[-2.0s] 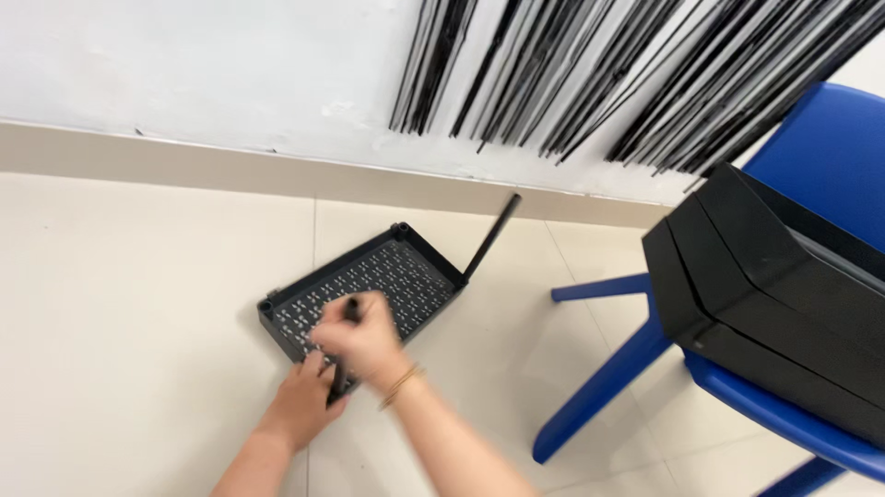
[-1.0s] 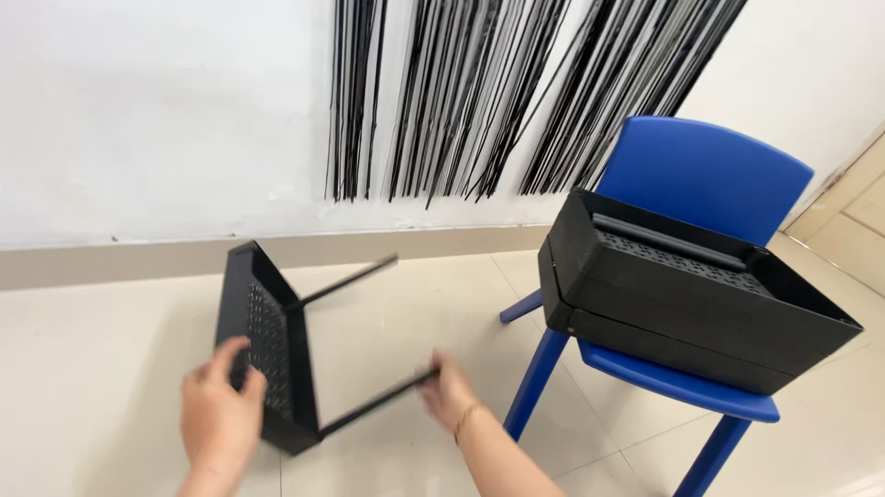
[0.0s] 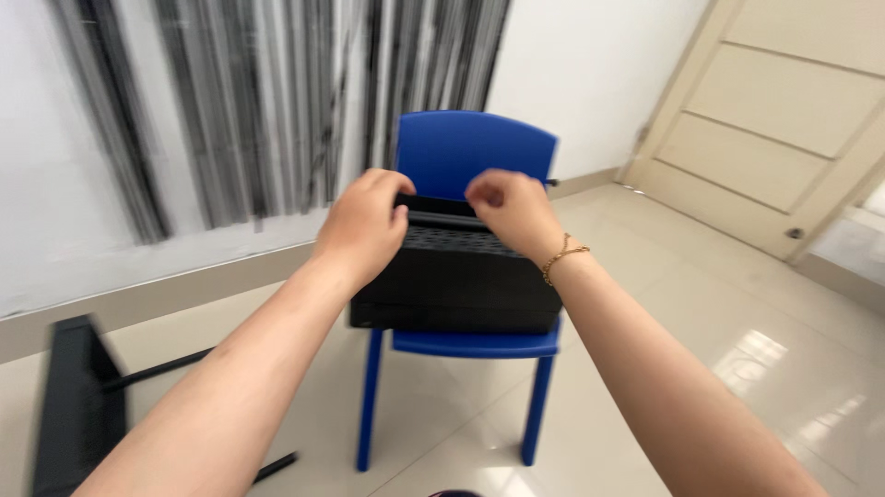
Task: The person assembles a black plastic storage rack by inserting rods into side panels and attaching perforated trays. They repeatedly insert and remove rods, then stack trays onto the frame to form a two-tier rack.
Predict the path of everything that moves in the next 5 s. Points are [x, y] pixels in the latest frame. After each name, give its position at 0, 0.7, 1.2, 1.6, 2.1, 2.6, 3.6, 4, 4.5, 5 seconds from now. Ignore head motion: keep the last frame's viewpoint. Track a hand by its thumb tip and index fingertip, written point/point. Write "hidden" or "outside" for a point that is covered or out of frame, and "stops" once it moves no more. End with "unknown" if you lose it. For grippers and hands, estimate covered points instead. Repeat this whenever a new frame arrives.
black perforated base tray: [80, 414] [80, 414] [80, 414] [69, 445] [80, 429] [88, 429] [104, 423] [107, 414] stops
black plastic rod: [445, 221] [456, 233] [422, 124] [197, 381] [231, 440] [224, 426] [238, 435] [219, 440] [226, 435] [240, 419]
left hand: [399, 214]/[400, 194] [432, 206]/[436, 188] [102, 333]/[108, 310] [124, 489]/[86, 411] [139, 496]/[102, 413] [154, 482]/[113, 419] [123, 437]/[128, 415] [125, 434]/[125, 410] stops
right hand: [471, 205]/[464, 199] [479, 252]/[484, 232] [449, 179]/[443, 162] [198, 397]/[189, 385] [191, 460]/[197, 454] [183, 453]/[190, 443] [144, 480]/[169, 465] [157, 465]/[203, 462] [162, 467]/[207, 466] [159, 470]/[205, 449]

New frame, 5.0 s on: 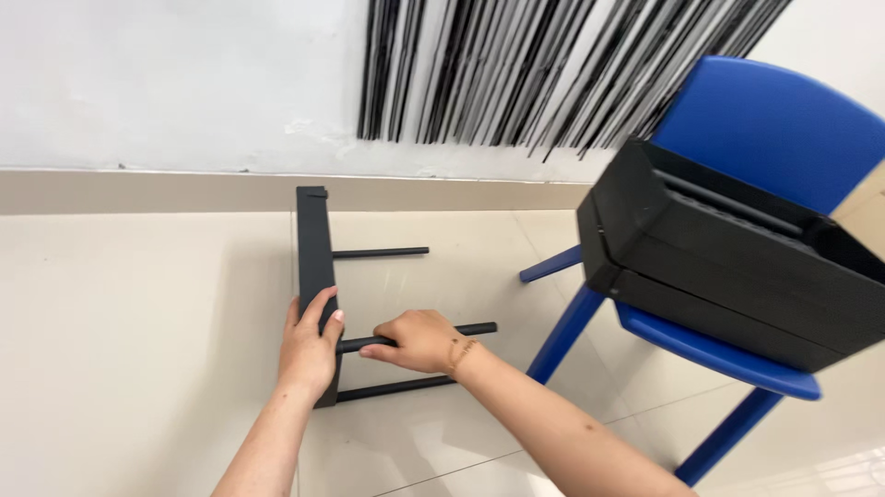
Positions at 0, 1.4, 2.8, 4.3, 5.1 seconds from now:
black perforated base tray: [317, 287] [412, 243] [316, 278] [341, 342] [338, 324]
black plastic rod: [418, 337] hidden [414, 437] stops
black plastic rod: [729, 204] [689, 203] [430, 241] [441, 322] [461, 300]
left hand: [336, 312]/[333, 290] [642, 230]/[654, 170] [324, 291]/[291, 267] [353, 358]/[371, 288] [353, 359]/[363, 299]
right hand: [358, 359]/[389, 353] [718, 252]/[727, 210] [427, 254]/[427, 248] [444, 326]/[441, 339] [416, 321]/[412, 306]

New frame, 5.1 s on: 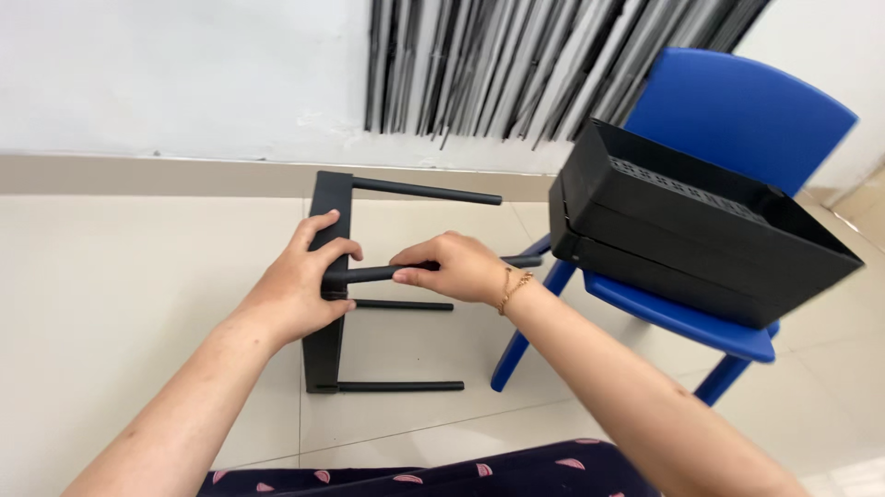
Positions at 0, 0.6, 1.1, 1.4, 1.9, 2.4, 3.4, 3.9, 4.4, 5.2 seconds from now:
black perforated base tray: [328, 279] [323, 287] [325, 276] [325, 276] [325, 277] [279, 273] [334, 319] [342, 318] [339, 305] [339, 305]
black plastic rod: [401, 387] [401, 387] [401, 387] [401, 387] [401, 387] [401, 387] [437, 299] [440, 301] [442, 294] [442, 294]
black plastic rod: [440, 268] [405, 282] [405, 272] [400, 271] [408, 272] [296, 193] [239, 332] [250, 328] [237, 315] [237, 315]
black perforated tray: [702, 204] [702, 204] [702, 204] [702, 204] [702, 204] [702, 204] [702, 204] [702, 204] [702, 204] [662, 206]
left hand: [345, 316]/[353, 265] [343, 314]/[356, 261] [347, 305]/[361, 254] [348, 308]/[360, 257] [347, 305]/[362, 253] [271, 281]/[245, 252] [261, 241]/[256, 269] [235, 322]/[233, 300] [272, 260]/[241, 246] [577, 182]/[564, 183]
right hand: [398, 284]/[397, 273] [389, 278]/[410, 299] [381, 287]/[402, 304] [380, 277]/[406, 295] [373, 282]/[403, 307] [355, 231]/[354, 194] [442, 255]/[441, 262] [444, 275]/[446, 265] [443, 273]/[446, 223] [795, 257]/[772, 266]

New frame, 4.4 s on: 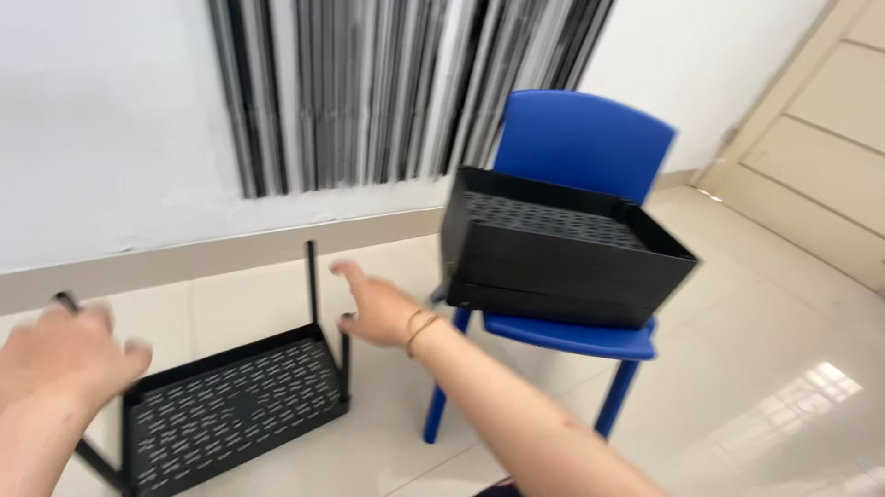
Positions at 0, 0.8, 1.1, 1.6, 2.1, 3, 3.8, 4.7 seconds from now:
black plastic rod: [344, 359] [344, 359] [344, 359] [344, 359] [344, 359] [344, 359] [344, 359] [323, 361]
black perforated tray: [560, 232] [565, 212] [576, 166] [257, 188] [202, 280] [202, 269] [204, 272] [176, 279]
left hand: [136, 344]/[94, 335] [463, 204]/[453, 205] [453, 172]/[446, 158] [65, 209]/[87, 183] [40, 318]/[39, 293] [10, 339]/[87, 341] [45, 335]/[50, 314] [334, 317]/[337, 275]
right hand: [341, 322]/[336, 268] [662, 242]/[648, 251] [683, 203]/[664, 202] [436, 190]/[424, 179] [362, 257]/[356, 248] [363, 248]/[346, 279] [364, 257]/[348, 287] [355, 311]/[337, 302]

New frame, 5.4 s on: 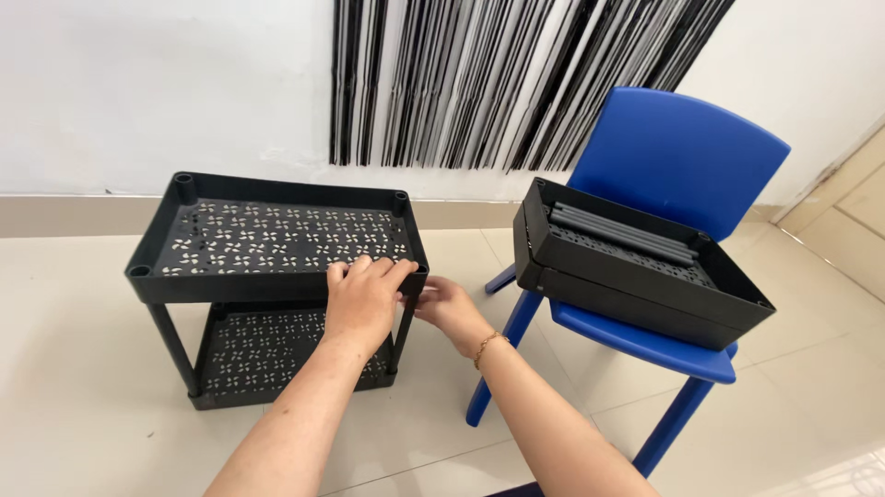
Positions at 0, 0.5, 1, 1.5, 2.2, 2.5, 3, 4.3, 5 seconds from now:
black perforated base tray: [283, 353] [283, 353] [302, 337] [294, 367] [321, 361] [321, 361] [321, 361] [321, 361] [302, 347]
black plastic rod: [404, 331] [230, 316] [230, 316] [230, 316] [230, 316] [230, 316] [230, 316] hidden hidden
black perforated tray: [283, 240] [301, 240] [306, 239] [286, 232] [307, 217] [305, 218] [302, 228] [269, 239] [291, 249]
left hand: [401, 291]/[413, 266] [186, 226]/[134, 230] [173, 246]/[168, 254] [316, 263]/[267, 242] [374, 295]/[377, 252] [376, 296]/[380, 261] [365, 305]/[361, 301] [388, 317]/[400, 249] [164, 257]/[152, 270]
right hand: [422, 298]/[416, 280] [401, 230]/[422, 236] [418, 238]/[424, 249] [366, 280]/[387, 282] [352, 315]/[349, 316] [352, 319]/[347, 321] [369, 254]/[372, 243] [398, 315]/[391, 293] [412, 226]/[410, 246]

